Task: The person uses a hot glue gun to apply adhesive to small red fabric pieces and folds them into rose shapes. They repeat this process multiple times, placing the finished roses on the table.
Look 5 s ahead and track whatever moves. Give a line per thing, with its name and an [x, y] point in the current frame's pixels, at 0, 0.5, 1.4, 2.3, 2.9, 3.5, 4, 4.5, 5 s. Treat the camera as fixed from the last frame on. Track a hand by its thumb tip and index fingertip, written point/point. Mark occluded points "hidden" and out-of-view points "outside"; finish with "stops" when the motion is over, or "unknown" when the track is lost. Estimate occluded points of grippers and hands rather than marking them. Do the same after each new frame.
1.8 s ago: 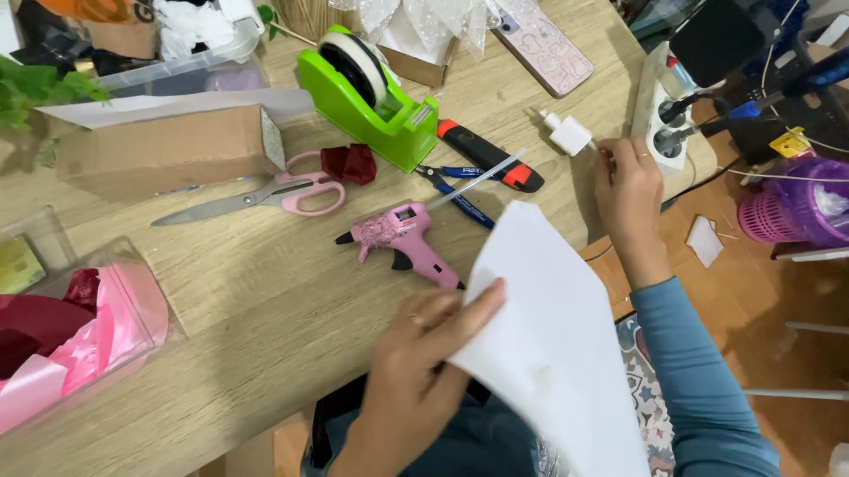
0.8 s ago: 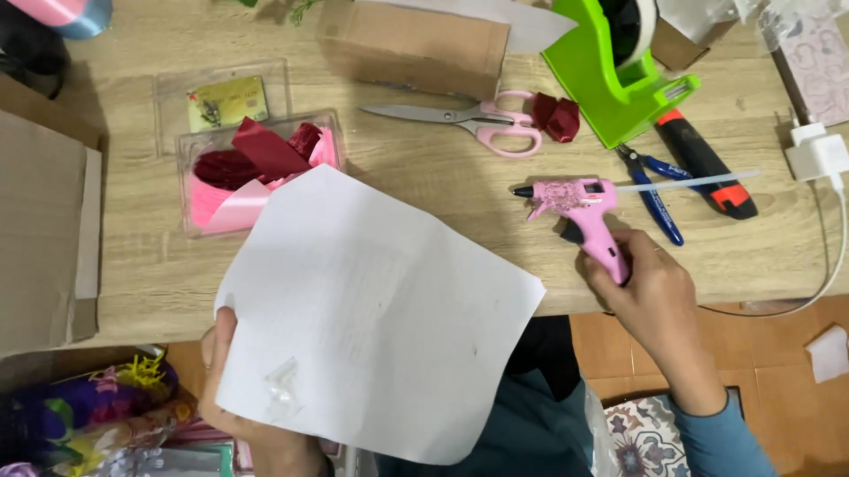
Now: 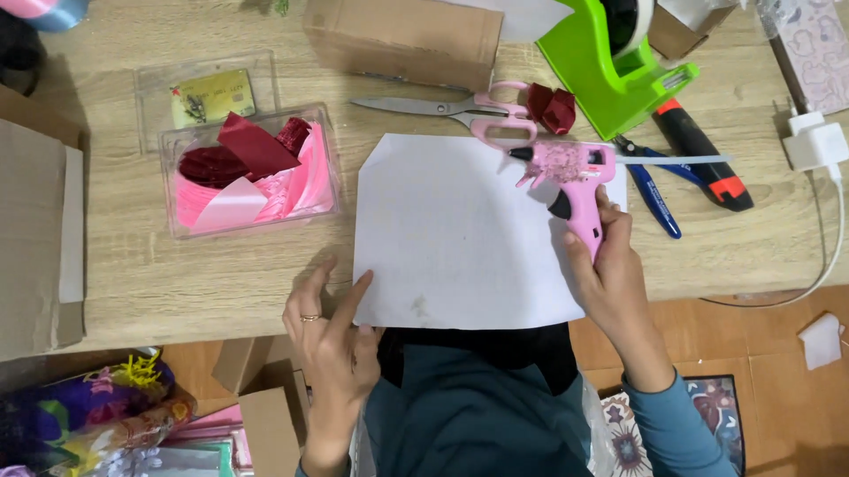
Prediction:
pink hot glue gun: [574, 174] [592, 176] [604, 198] [600, 193] [658, 189] [539, 195] [542, 192] [544, 197] [599, 210]
dark red satin piece: [256, 146] [256, 146] [256, 146] [478, 219] [480, 202] stops
left hand: [362, 317]/[372, 273] [437, 265]/[409, 214] [420, 275]/[385, 226] [474, 233]/[473, 246] [473, 253]/[482, 234] [469, 263]/[477, 219] [466, 268]/[478, 218] stops
right hand: [570, 235]/[590, 215] [592, 235]/[613, 212] [632, 242]/[659, 193] [625, 231]/[636, 205] [622, 231]/[628, 203] [557, 228]/[540, 207] [551, 227]/[545, 215] [559, 227]/[548, 211] [602, 249]/[607, 239]

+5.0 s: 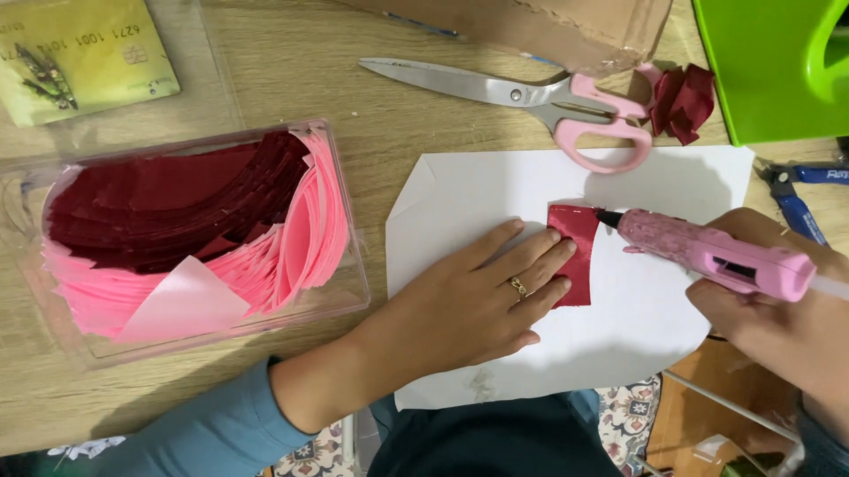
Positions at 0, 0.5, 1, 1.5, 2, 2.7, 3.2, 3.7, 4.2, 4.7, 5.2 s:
pink hot glue gun: [719, 257] [720, 247] [659, 324] [675, 327] [683, 318] [728, 220] [743, 241] [749, 249] stops
dark red satin piece: [573, 256] [573, 256] [573, 256] [573, 256] [573, 256] [573, 256] [549, 291] [553, 320] [548, 309] stops
left hand: [534, 335]/[564, 280] [536, 333]/[563, 278] [536, 318]/[560, 247] [535, 319]/[558, 247] [534, 319]/[557, 246] [547, 319]/[566, 258] [546, 363]/[545, 315] [539, 382]/[533, 359] [530, 297]/[526, 289] [538, 302]/[521, 284] [534, 302]/[540, 295]
right hand: [701, 296]/[707, 281] [708, 283]/[709, 255] [657, 337]/[646, 320] [675, 341]/[666, 326] [684, 347]/[674, 321] [735, 261]/[742, 237] [747, 286]/[740, 277] [617, 336]/[582, 329] [617, 332]/[578, 327] [618, 326]/[581, 321] [618, 323]/[576, 316]

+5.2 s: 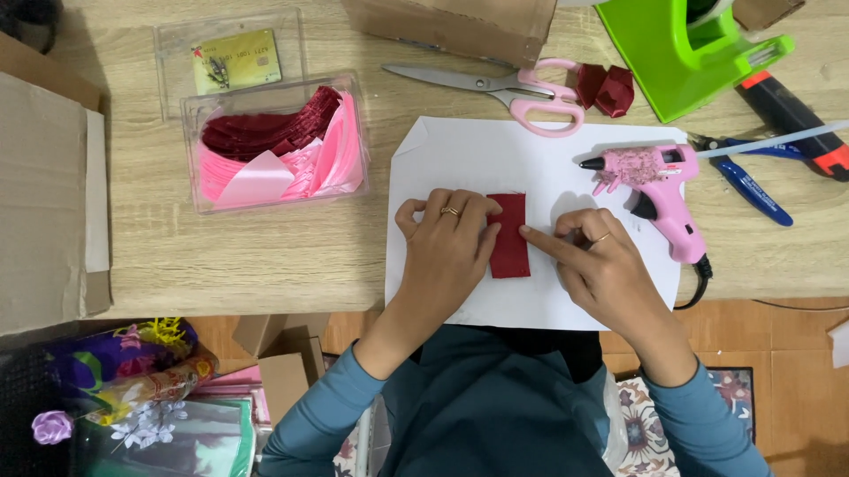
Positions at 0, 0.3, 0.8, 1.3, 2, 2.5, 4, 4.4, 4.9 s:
left hand: [494, 225]/[494, 212] [492, 223]/[469, 201] [496, 229]/[493, 205] [494, 227]/[497, 213] [495, 226]/[507, 222] [505, 239]/[505, 228] [474, 216]/[477, 181] [505, 225]/[461, 159] [432, 217]/[446, 267]
right hand: [564, 244]/[528, 236] [564, 244]/[529, 236] [566, 244]/[530, 236] [567, 245]/[529, 236] [565, 245]/[530, 235] [553, 240]/[521, 224] [528, 247]/[522, 242] [502, 258]/[505, 263] [618, 220]/[611, 233]

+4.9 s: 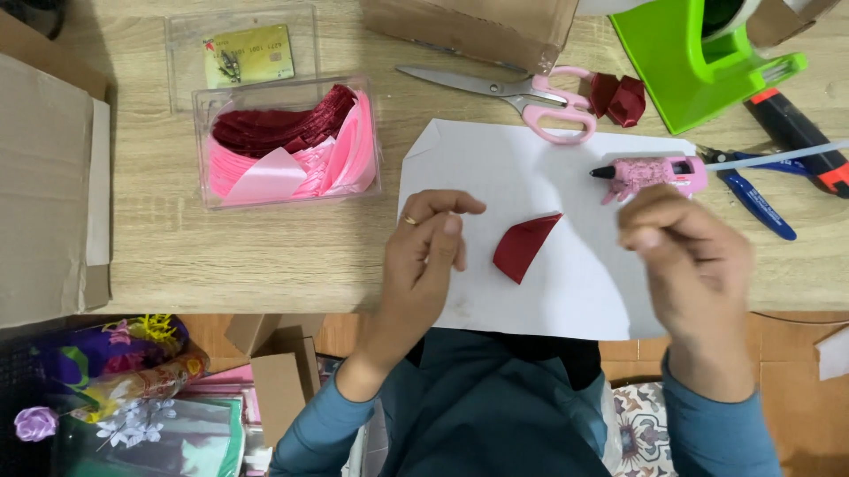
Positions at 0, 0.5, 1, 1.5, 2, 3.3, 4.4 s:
dark red satin piece: [524, 246] [524, 246] [528, 248] [525, 253] [537, 236] [530, 273] [536, 264]
left hand: [449, 219]/[460, 270] [347, 230]/[369, 265] [521, 225]/[522, 222] [528, 222]/[521, 221] [535, 209]/[535, 204] [544, 235]/[548, 241] [544, 230]/[546, 232]
right hand: [634, 229]/[625, 241] outside outside/[822, 298] [654, 284]/[657, 280] [588, 235]/[571, 218] [559, 241]/[551, 245] [630, 230]/[585, 208]

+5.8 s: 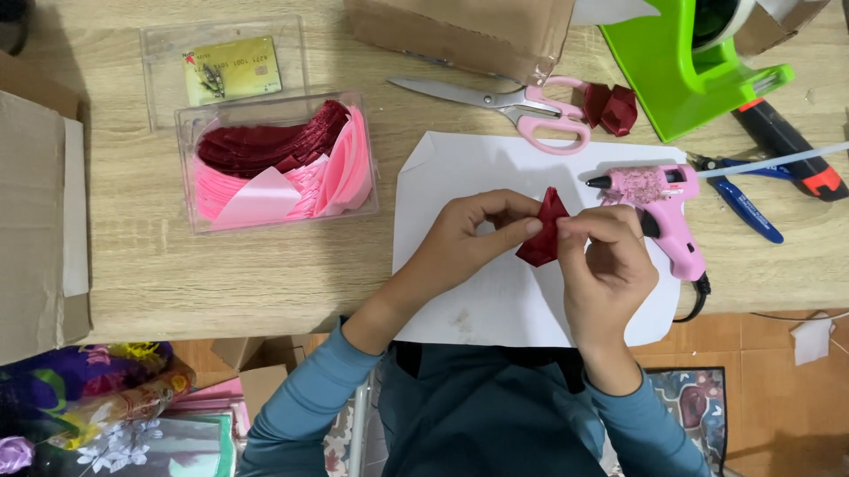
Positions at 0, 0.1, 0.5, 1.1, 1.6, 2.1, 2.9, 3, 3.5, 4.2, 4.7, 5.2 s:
pink hot glue gun: [658, 193] [658, 193] [658, 193] [658, 193] [658, 193] [658, 193] [658, 193] [658, 193] [660, 197] [683, 214] [685, 217] [625, 217]
dark red satin piece: [544, 231] [541, 231] [533, 245] [529, 257] [530, 245] [600, 183] [621, 121] stops
dark red satin piece: hidden hidden hidden hidden hidden hidden hidden hidden [522, 224] [550, 227] stops
left hand: [541, 225]/[550, 215] [539, 224]/[549, 215] [541, 234]/[543, 232] [544, 240]/[549, 235] [529, 239]/[527, 244] [510, 219]/[522, 191] [297, 136]/[300, 124] [286, 129]/[293, 127] [517, 234]/[529, 238] [522, 252]/[538, 240] [542, 279]/[548, 242] [541, 279]/[547, 237]
right hand: [562, 218]/[562, 222] [560, 219]/[555, 222] [552, 225]/[559, 214] [558, 226]/[546, 229] [539, 242]/[546, 234] [636, 172]/[637, 177] [730, 197]/[704, 192] [694, 235]/[700, 232] [657, 238]/[680, 210] [654, 260]/[647, 209] [652, 259]/[633, 215] [621, 264]/[594, 233]

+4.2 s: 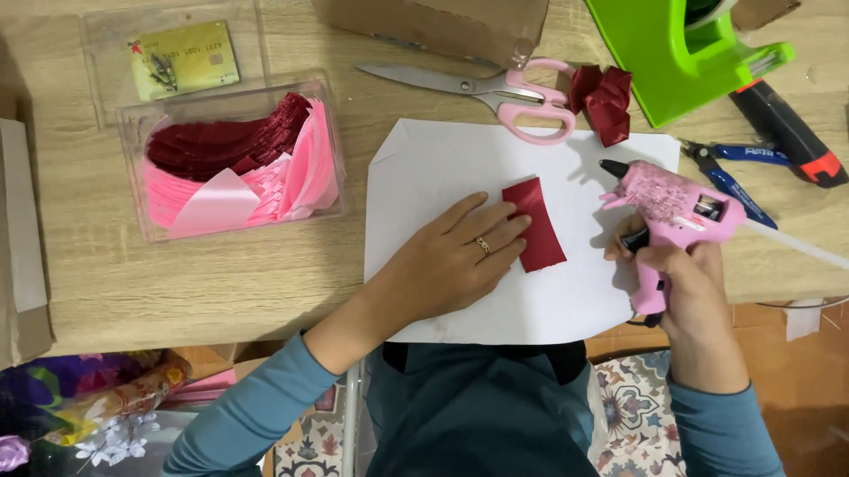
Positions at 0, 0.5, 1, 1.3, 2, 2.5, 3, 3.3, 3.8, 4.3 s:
pink hot glue gun: [674, 212] [678, 212] [611, 212] [600, 207] [593, 200] [595, 200] [637, 188] [642, 203] [631, 201] [670, 242]
left hand: [505, 253]/[522, 240] [525, 281]/[533, 242] [525, 281]/[531, 236] [522, 279]/[529, 239] stops
right hand: [643, 258]/[638, 204] [642, 256]/[623, 210] [609, 263]/[582, 229] [606, 260]/[611, 254] [604, 257]/[624, 257] [607, 251]/[603, 244] [644, 255]/[639, 243] [653, 266]/[677, 261] [641, 258]/[658, 257] [674, 301]/[660, 256]

